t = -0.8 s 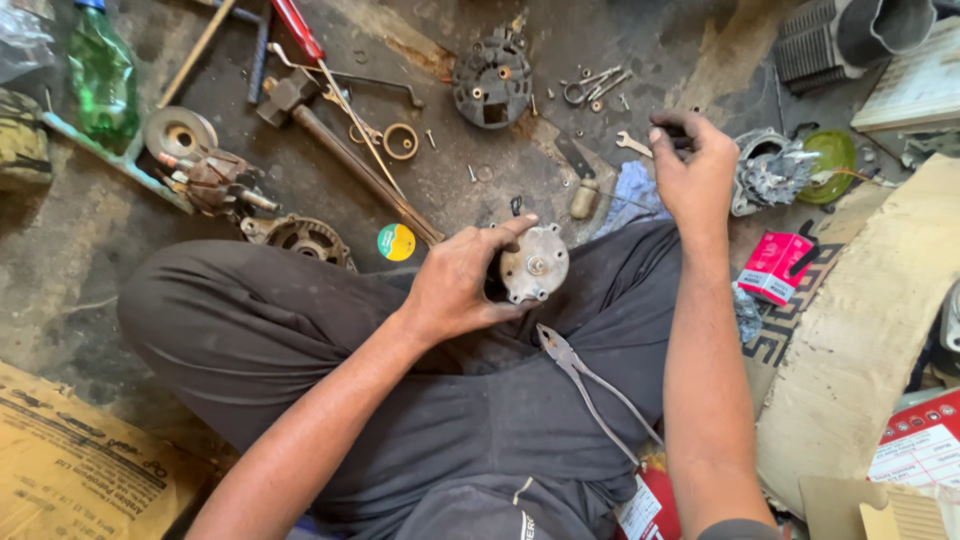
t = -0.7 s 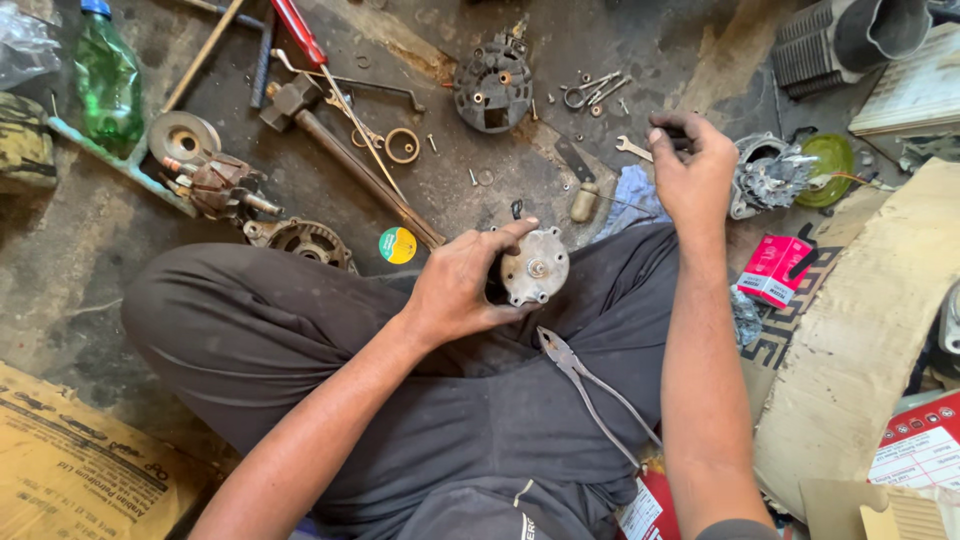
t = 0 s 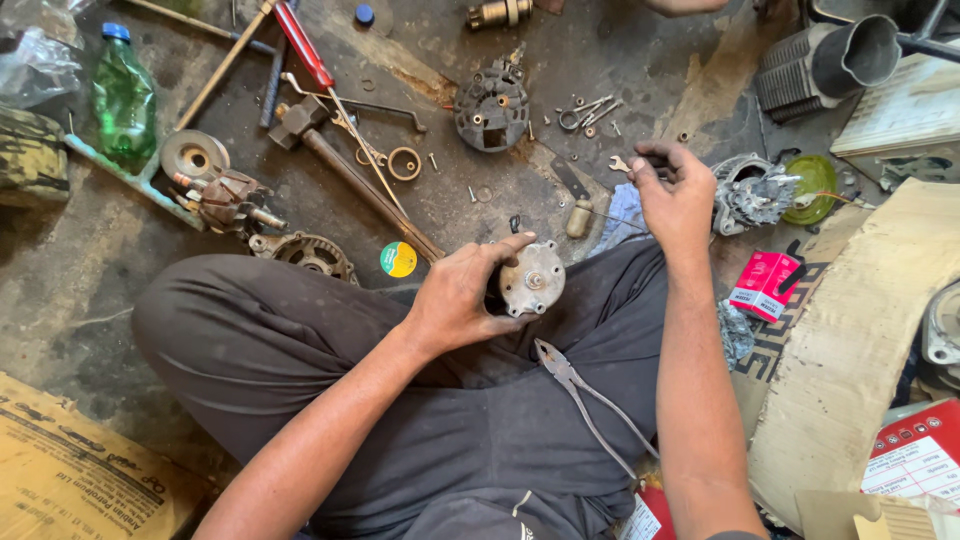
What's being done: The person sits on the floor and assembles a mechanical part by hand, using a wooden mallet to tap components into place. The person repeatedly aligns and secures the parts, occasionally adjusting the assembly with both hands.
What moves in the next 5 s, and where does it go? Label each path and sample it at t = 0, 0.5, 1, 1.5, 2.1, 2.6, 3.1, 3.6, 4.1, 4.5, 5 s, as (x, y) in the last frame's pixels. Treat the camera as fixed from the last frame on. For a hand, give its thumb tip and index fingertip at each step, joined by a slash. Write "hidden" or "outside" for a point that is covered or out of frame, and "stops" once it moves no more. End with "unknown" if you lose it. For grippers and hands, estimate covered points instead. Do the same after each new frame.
cylindrical motor housing with round silver end plate: (530, 279) (530, 278) (531, 277) (533, 277) (535, 276) (533, 274) (534, 274) (537, 271) (543, 265) stops
small silver metal bushing: hidden (638, 95) (651, 105) (669, 173) (638, 253) hidden hidden hidden hidden hidden hidden
left hand: (529, 317)/(525, 235) (530, 315)/(524, 235) (534, 316)/(528, 234) (535, 315)/(531, 233) (538, 314)/(531, 234) (535, 312)/(526, 225) (539, 308)/(528, 214) (539, 308)/(530, 210) (545, 301)/(536, 204) stops
right hand: (637, 161)/(639, 146) (661, 123)/(687, 87) (652, 107)/(661, 94) (691, 178)/(682, 154) (650, 258)/(644, 232) (535, 292)/(529, 266) (535, 290)/(528, 270) (524, 287)/(525, 270) (528, 286)/(537, 273) (526, 289)/(533, 274) (527, 286)/(527, 270)

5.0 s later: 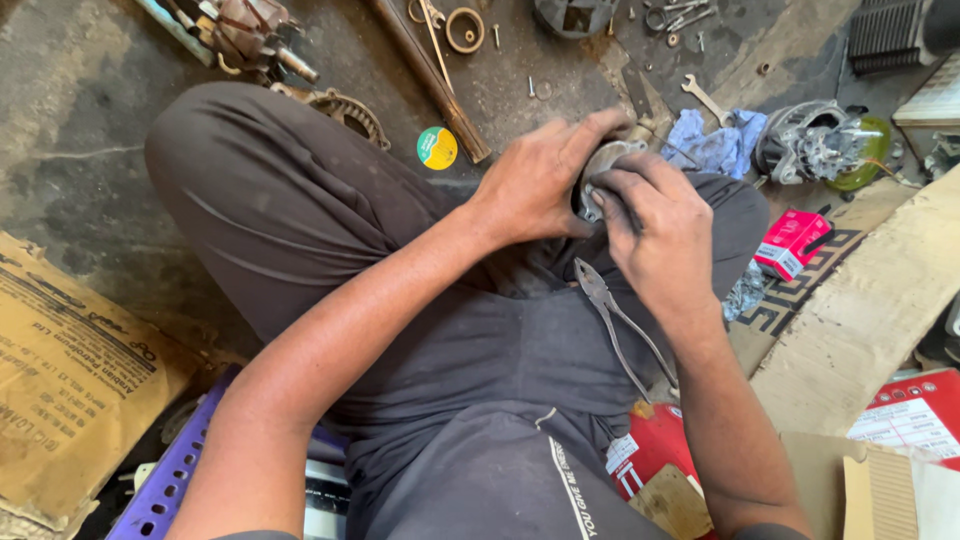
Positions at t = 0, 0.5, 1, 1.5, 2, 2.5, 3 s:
cylindrical motor housing with round silver end plate: (606, 174) (613, 175) (595, 185) stops
small silver metal bushing: hidden hidden hidden hidden (686, 185) (678, 309) (651, 291)
left hand: (593, 215)/(621, 113) (583, 222)/(614, 149) (582, 229)/(582, 173) (556, 219)/(565, 178) (572, 236)/(577, 161) (578, 233)/(590, 152) (578, 233)/(601, 138)
right hand: (595, 197)/(602, 179) (590, 199)/(612, 195) (635, 219)/(688, 199) (561, 215)/(588, 181) (660, 209)/(676, 200) (658, 330)/(673, 307) (654, 137)/(644, 103)

